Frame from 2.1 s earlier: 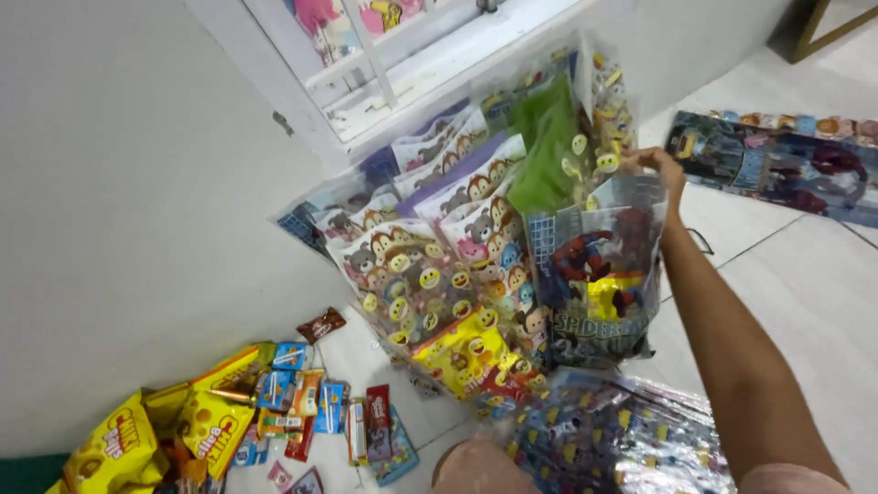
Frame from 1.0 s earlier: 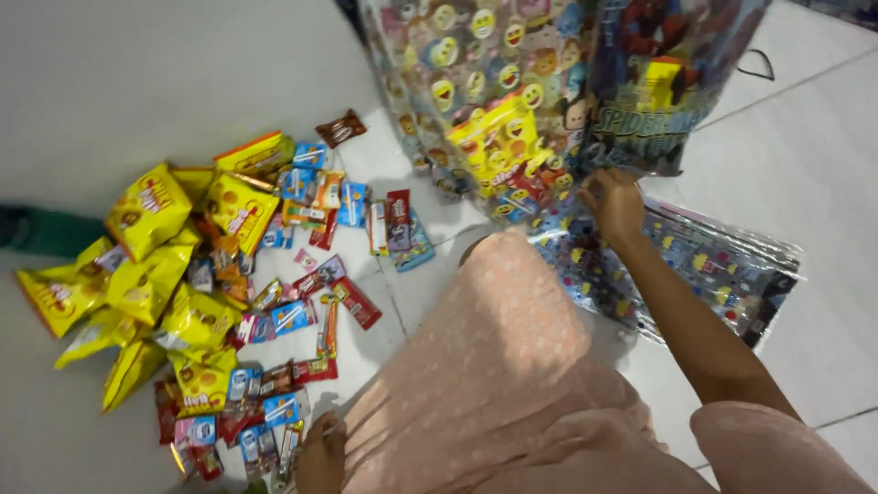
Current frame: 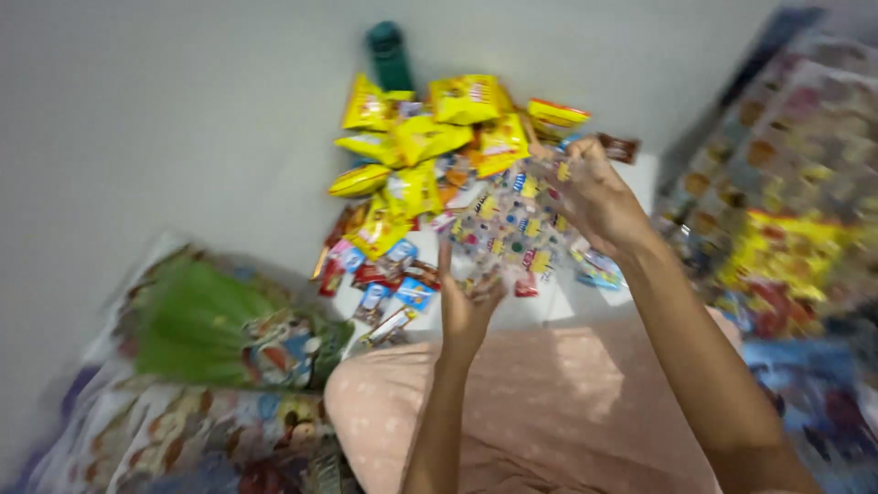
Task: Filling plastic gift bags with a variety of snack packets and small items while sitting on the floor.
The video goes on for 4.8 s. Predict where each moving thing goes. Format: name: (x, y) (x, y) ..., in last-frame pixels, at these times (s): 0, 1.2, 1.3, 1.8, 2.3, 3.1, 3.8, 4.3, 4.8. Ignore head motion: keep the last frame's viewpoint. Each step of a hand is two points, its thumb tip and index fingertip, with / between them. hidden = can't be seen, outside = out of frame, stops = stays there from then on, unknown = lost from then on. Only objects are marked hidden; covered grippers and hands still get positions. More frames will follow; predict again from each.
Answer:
clear cupcake-print gift bag: (510, 222) (473, 257) (469, 255) (468, 253) (471, 255) (482, 252) (487, 251) (491, 249) (469, 241)
small blue milk carton: (416, 294) (416, 294) (416, 294) (416, 294) (416, 294) (426, 307) (505, 314) (482, 319) (471, 311)
left hand: (499, 291)/(442, 245) (466, 329)/(452, 310) (472, 324)/(453, 295) (473, 314)/(474, 320) (475, 336)/(479, 307) (449, 313)/(410, 303) (502, 326)/(507, 299) (482, 326)/(479, 305) (487, 327)/(474, 295)
right hand: (577, 167)/(581, 163) (535, 306)/(533, 296) (534, 308)/(533, 303) (530, 322)/(529, 294) (530, 309)/(527, 305) (536, 315)/(521, 300) (537, 314)/(525, 298) (536, 311)/(528, 291) (572, 264)/(570, 238)

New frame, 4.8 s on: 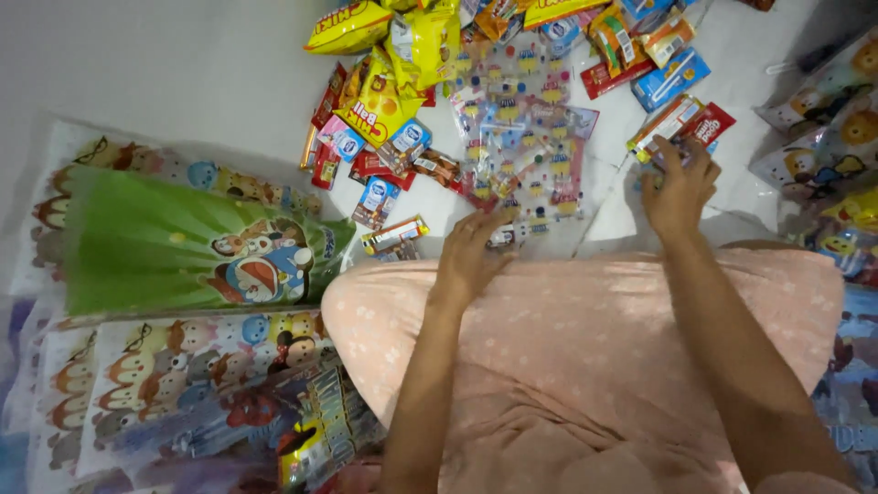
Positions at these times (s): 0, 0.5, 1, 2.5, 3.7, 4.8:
red Good Time cookie packet: (697, 134) (695, 144) (606, 195) (627, 202) stops
yellow and orange wafer bar: (663, 125) (663, 125) (663, 125) (663, 125) (683, 115) (521, 250)
right hand: (641, 179)/(651, 143) (668, 180)/(674, 155) (624, 211)/(631, 205) (599, 133)/(603, 135) (607, 148)/(638, 127) (530, 259)/(532, 231)

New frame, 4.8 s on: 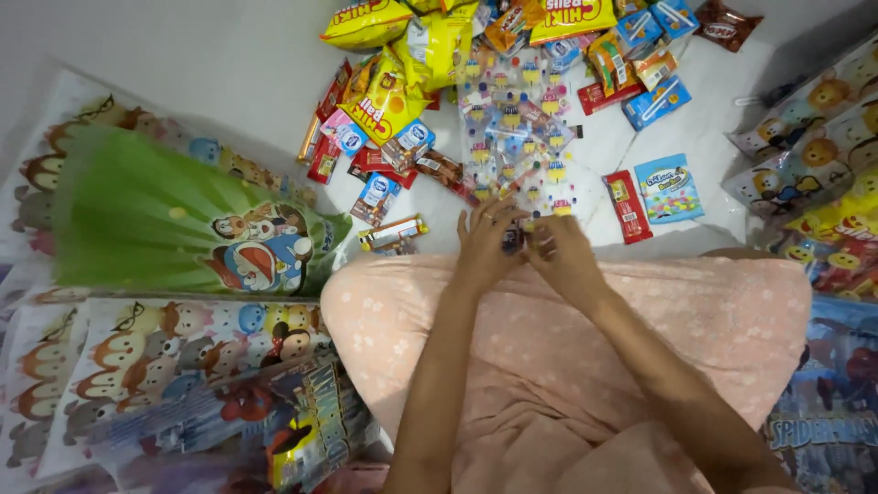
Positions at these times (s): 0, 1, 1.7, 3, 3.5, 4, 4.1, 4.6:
clear cupcake-print gift bag: (517, 144) (519, 135) (511, 149) (515, 123) stops
yellow and orange wafer bar: (530, 239) (531, 195) (521, 229) (521, 198) (508, 199) (507, 194) (509, 194) (522, 203)
orange snack packet: (609, 63) (609, 39) (562, 226) (544, 188) (529, 177) (529, 173) (532, 174) (544, 186)
small dark brown snack packet: hidden hidden hidden hidden hidden (579, 59) (579, 75) (578, 128)
left hand: (529, 259)/(525, 219) (533, 241)/(527, 210) (527, 256)/(522, 218) (533, 256)/(534, 222) (532, 259)/(528, 230) (529, 256)/(526, 222) (530, 258)/(526, 222) (532, 263)/(534, 226)
right hand: (533, 250)/(536, 223) (591, 89)/(608, 63) (568, 219)/(586, 215) (546, 51)/(531, 26) (517, 16)/(510, 2) (585, 73)/(571, 52) (577, 90)/(572, 71) (587, 118)/(584, 110)

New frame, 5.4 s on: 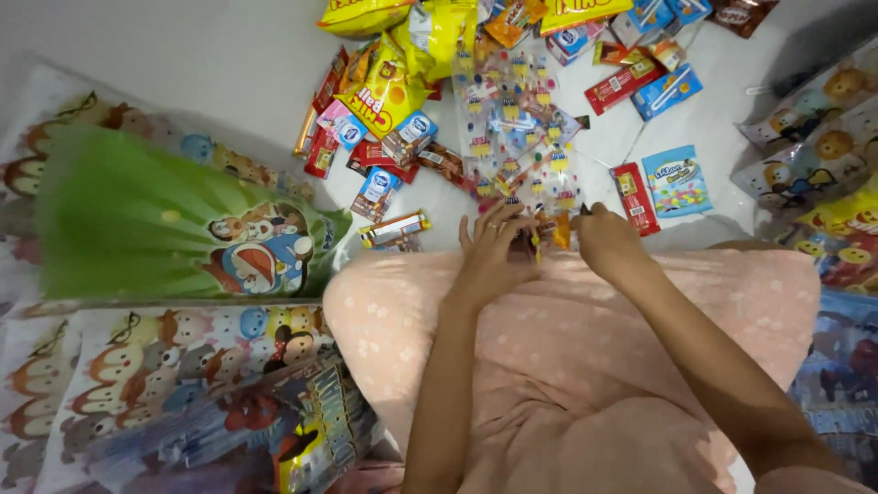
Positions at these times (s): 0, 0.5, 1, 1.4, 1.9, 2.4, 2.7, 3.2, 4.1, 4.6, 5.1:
clear cupcake-print gift bag: (519, 144) (517, 148) (506, 153) (522, 159) (521, 161) (521, 162) (550, 153) (646, 196) (693, 244) (661, 276) (564, 146)
small blue milk carton: (521, 244) (519, 245) (500, 234) (504, 235) (506, 234) (504, 233) (529, 208) (602, 239) (648, 302) (605, 333) hidden
orange snack packet: (556, 231) (547, 235) (546, 231) (549, 228) (558, 224) (554, 224) (591, 177) hidden hidden hidden (588, 224)
small dark brown snack packet: (586, 210) (558, 222) hidden hidden hidden hidden hidden hidden hidden hidden hidden
left hand: (543, 279)/(536, 225) (536, 280)/(528, 224) (477, 259)/(489, 247) (481, 246)/(485, 241) (486, 245)/(490, 233) (477, 242)/(475, 240) (478, 219)/(475, 218) (473, 198)/(471, 196) (517, 245)/(507, 249) (504, 254)/(469, 258) (517, 234)/(484, 190)
right hand: (588, 235)/(574, 231) (569, 236)/(558, 221) (579, 234)/(571, 218) (580, 226)/(582, 224) (578, 227)/(579, 223) (584, 218)/(584, 217) (628, 169)/(632, 180) (765, 105)/(791, 96) outside (816, 147)/(863, 145) (666, 91)/(700, 60)

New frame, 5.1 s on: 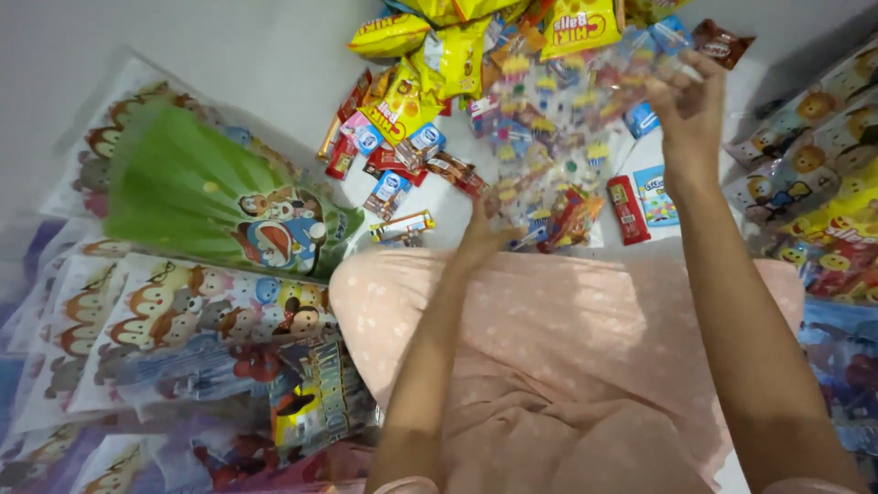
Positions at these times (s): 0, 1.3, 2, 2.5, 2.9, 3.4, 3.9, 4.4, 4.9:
clear cupcake-print gift bag: (562, 144) (557, 147) (569, 145) (572, 143) (571, 142) (567, 141) (560, 143) (555, 140) (543, 136)
orange snack packet: (583, 217) (590, 202) (599, 201) (599, 202) (601, 198) (603, 200) (591, 205) (595, 203) (583, 202)
left hand: (519, 229)/(492, 189) (507, 206)/(503, 211) (515, 208)/(511, 210) (521, 207)/(516, 211) (519, 205)/(516, 212) (521, 213)/(517, 213) (508, 207)/(504, 206) (518, 216)/(512, 208) (540, 213)/(507, 204)
right hand: (648, 89)/(678, 65) (551, 234)/(566, 198) (558, 232)/(568, 206) (554, 232)/(564, 208) (562, 227)/(568, 209) (559, 234)/(571, 203) (556, 244)/(558, 223) (548, 236)/(561, 208) (537, 248)/(549, 217)

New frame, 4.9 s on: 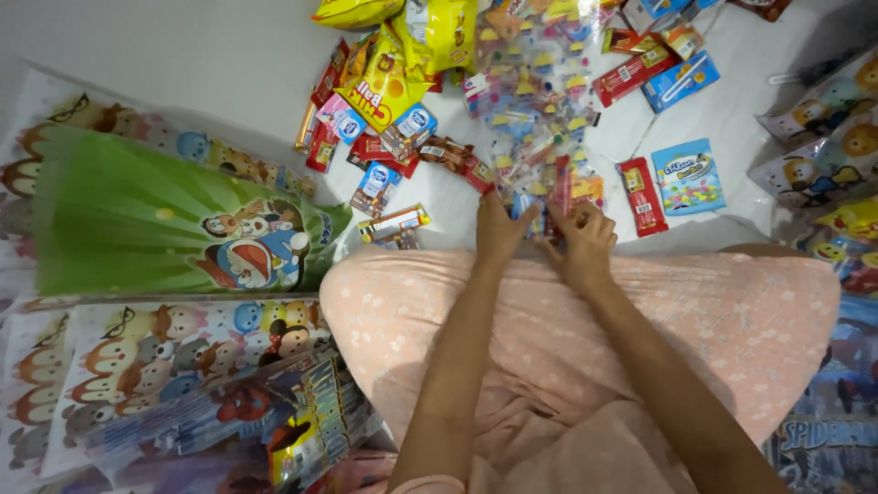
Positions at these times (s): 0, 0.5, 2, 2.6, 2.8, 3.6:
clear cupcake-print gift bag: (539, 117) (525, 132) (553, 203) (565, 212) (570, 218) (608, 230)
orange snack packet: (586, 191) (574, 206) hidden hidden hidden hidden
left hand: (539, 205)/(502, 194) (529, 209)/(475, 186) (501, 213)/(485, 198) (488, 166)/(474, 139) (490, 173)/(476, 150) (489, 244)/(503, 243)
right hand: (536, 243)/(548, 208) (555, 225)/(590, 199) (610, 215)/(616, 194) (659, 159)/(692, 137) (665, 159)/(712, 132) (731, 123)/(691, 127)

